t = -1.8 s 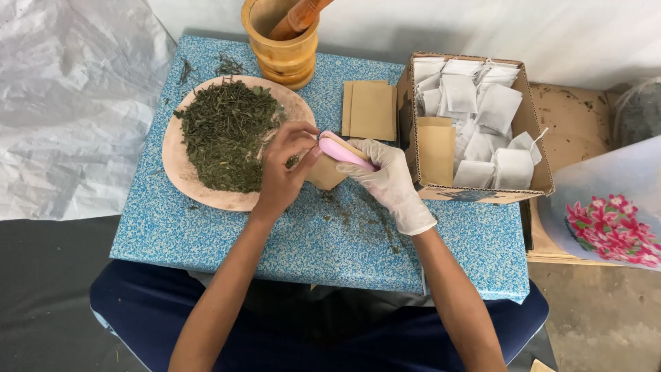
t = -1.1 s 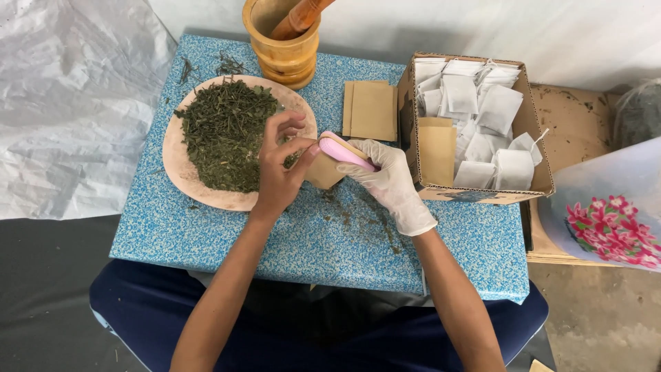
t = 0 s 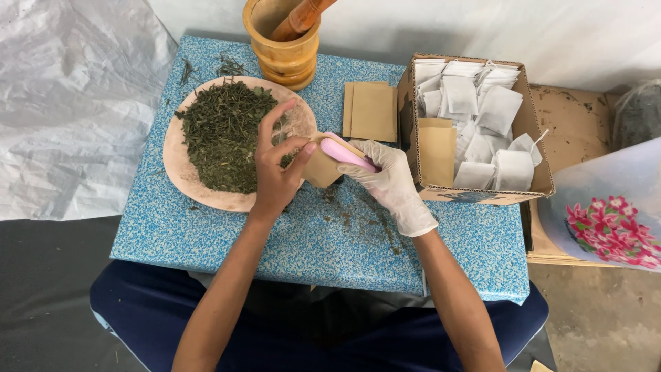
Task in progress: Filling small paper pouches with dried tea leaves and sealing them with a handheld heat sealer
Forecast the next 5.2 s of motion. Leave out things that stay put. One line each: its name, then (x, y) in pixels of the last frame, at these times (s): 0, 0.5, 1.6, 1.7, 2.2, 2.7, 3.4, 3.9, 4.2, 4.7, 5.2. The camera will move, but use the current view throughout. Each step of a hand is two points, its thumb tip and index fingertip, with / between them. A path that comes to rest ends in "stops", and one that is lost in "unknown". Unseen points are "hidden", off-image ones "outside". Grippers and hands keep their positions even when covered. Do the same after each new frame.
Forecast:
brown paper pouch: (325, 163) (322, 161) (315, 154) (314, 153) (308, 150) (296, 145) (302, 148) (324, 164) (331, 175) stops
pink handheld heat sealer: (348, 154) (348, 153) (350, 155) (350, 155) (351, 154) (351, 152) (359, 141) (352, 151) (348, 157) stops
left hand: (317, 142)/(316, 149) (312, 139)/(312, 147) (300, 132)/(302, 144) (299, 133)/(301, 143) (292, 129)/(296, 139) (277, 124)/(284, 135) (281, 130)/(292, 141) (310, 139)/(314, 153) (321, 147)/(324, 158) (321, 150)/(329, 155) (324, 150)/(332, 153)
right hand: (334, 167)/(344, 147) (333, 168)/(343, 148) (334, 166)/(345, 148) (334, 166)/(345, 148) (336, 166)/(345, 149) (337, 166)/(347, 148) (355, 155)/(353, 134) (340, 167)/(345, 142) (337, 171)/(341, 147) (335, 174)/(341, 153) (335, 177)/(341, 157)

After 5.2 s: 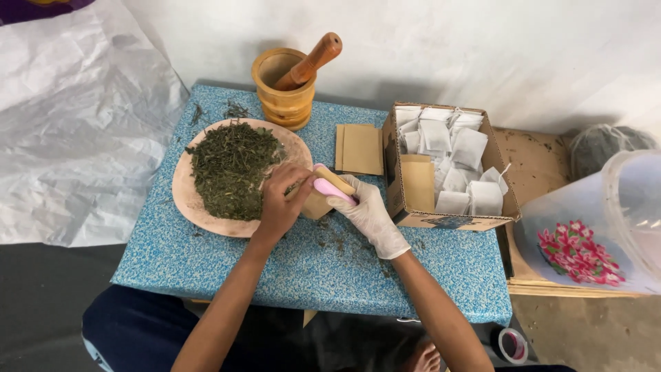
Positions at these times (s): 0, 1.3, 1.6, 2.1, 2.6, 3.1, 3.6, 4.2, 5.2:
left hand: (314, 175)/(321, 179) (316, 174)/(320, 183) (316, 172)/(316, 185) (317, 176)/(316, 185) (316, 174)/(313, 183) (316, 174)/(313, 182) (312, 171)/(312, 180) (311, 168)/(310, 179) (308, 166)/(306, 175)

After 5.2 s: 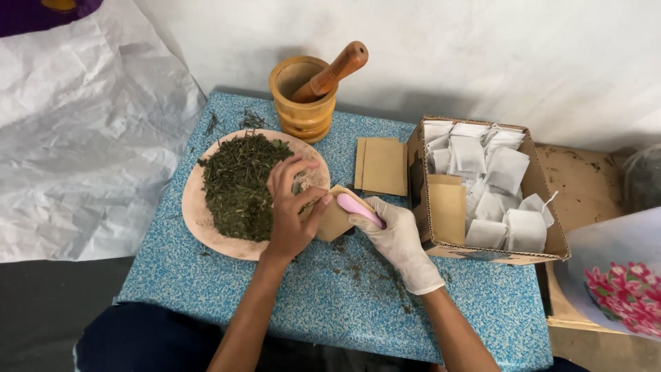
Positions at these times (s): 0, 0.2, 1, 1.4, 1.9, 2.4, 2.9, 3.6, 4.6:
brown paper pouch: (334, 217) (334, 214) (332, 207) (330, 202) (327, 197) (326, 194) (321, 190) (303, 185) (343, 208)
pink handheld heat sealer: (359, 210) (359, 209) (358, 205) (359, 202) (360, 201) (361, 201) (361, 200) (368, 193) (389, 192)
left hand: (332, 191)/(330, 199) (331, 190)/(329, 198) (328, 183)/(323, 192) (326, 183)/(323, 191) (317, 179)/(317, 188) (313, 178)/(313, 187) (307, 175)/(307, 185) (283, 169)/(289, 180) (334, 187)/(329, 204)
right hand: (347, 216)/(355, 213) (347, 215)/(354, 211) (344, 211)/(353, 206) (349, 212)/(355, 202) (350, 211)/(357, 203) (350, 212)/(357, 198) (350, 210)/(357, 198) (357, 198)/(361, 199) (363, 194)/(372, 193)

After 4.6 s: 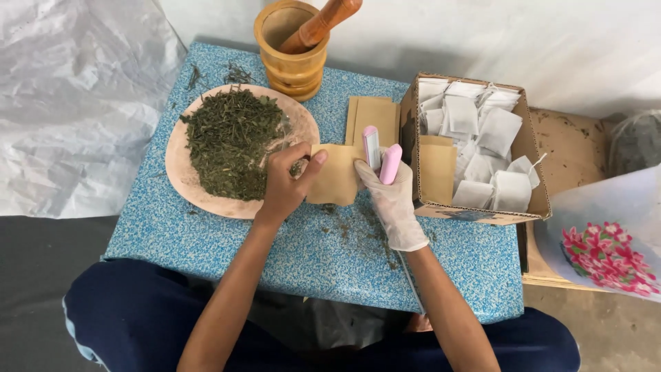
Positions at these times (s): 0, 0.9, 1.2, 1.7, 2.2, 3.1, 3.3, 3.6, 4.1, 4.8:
pink handheld heat sealer: (381, 158) (383, 155) (382, 156) (369, 149) (347, 160) (348, 165) (348, 165) stops
left hand: (324, 150)/(318, 169) (329, 156)/(325, 166) (332, 164)/(332, 168) (318, 152)/(321, 156) (316, 149)/(323, 163) (327, 157)/(318, 163) (328, 156)/(317, 164) (326, 156)/(315, 166) stops
right hand: (354, 160)/(363, 160) (356, 157)/(363, 162) (353, 160)/(361, 160) (369, 146)/(359, 149) (335, 179)/(350, 148) (331, 176)/(341, 161) stops

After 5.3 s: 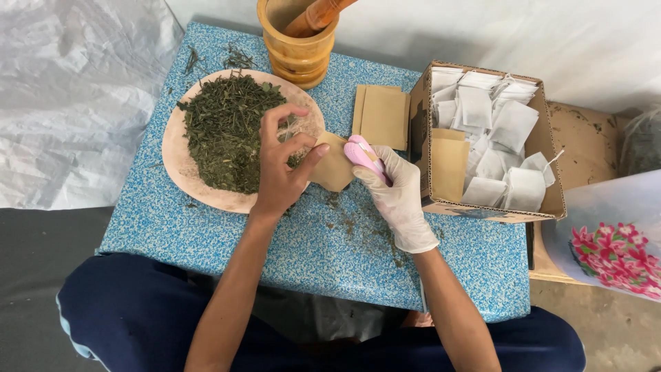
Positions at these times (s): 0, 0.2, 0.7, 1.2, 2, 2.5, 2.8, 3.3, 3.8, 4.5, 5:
brown paper pouch: (332, 162) (332, 161) (329, 159) (327, 156) (320, 151) (313, 149) (314, 149) (318, 149) (330, 168) (336, 180) (333, 182)
left hand: (331, 145)/(316, 156) (329, 143)/(315, 155) (325, 142)/(311, 155) (319, 137)/(308, 154) (310, 132)/(304, 147) (301, 129)/(301, 143) (302, 129)/(300, 143) (303, 130)/(304, 146) (327, 144)/(328, 154) (335, 151)/(339, 160) (333, 151)/(338, 157)
right hand: (347, 169)/(356, 157) (348, 171)/(356, 157) (349, 170)/(357, 159) (348, 169)/(357, 158) (346, 171)/(354, 157) (345, 172)/(351, 158) (347, 170)/(351, 156) (377, 152)/(354, 150) (354, 162)/(349, 156) (343, 168)/(344, 162) (344, 169)/(349, 161)

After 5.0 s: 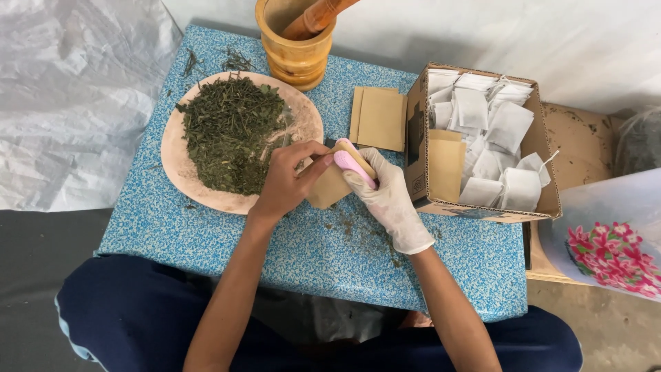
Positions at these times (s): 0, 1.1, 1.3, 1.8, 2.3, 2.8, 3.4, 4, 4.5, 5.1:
brown paper pouch: (329, 183) (330, 178) (330, 179) (326, 176) (322, 168) (319, 167) (314, 159) (307, 154) (288, 136) (328, 166)
pink handheld heat sealer: (353, 163) (352, 165) (352, 165) (351, 168) (351, 169) (351, 171) (352, 171) (349, 171) (370, 150) (393, 154)
left hand: (330, 152)/(335, 158) (334, 154)/(329, 161) (335, 155)/(325, 164) (330, 153)/(320, 163) (324, 147)/(314, 160) (320, 144)/(311, 156) (308, 136)/(301, 151) (296, 130)/(289, 145) (261, 118)/(269, 134) (317, 146)/(316, 153)
right hand: (341, 171)/(346, 162) (338, 173)/(341, 169) (338, 171)/(341, 169) (336, 171)/(340, 172) (337, 173)/(342, 175) (338, 173)/(342, 175) (339, 175)/(341, 176) (337, 175)/(340, 179) (373, 152)/(356, 159) (363, 163)/(371, 151)

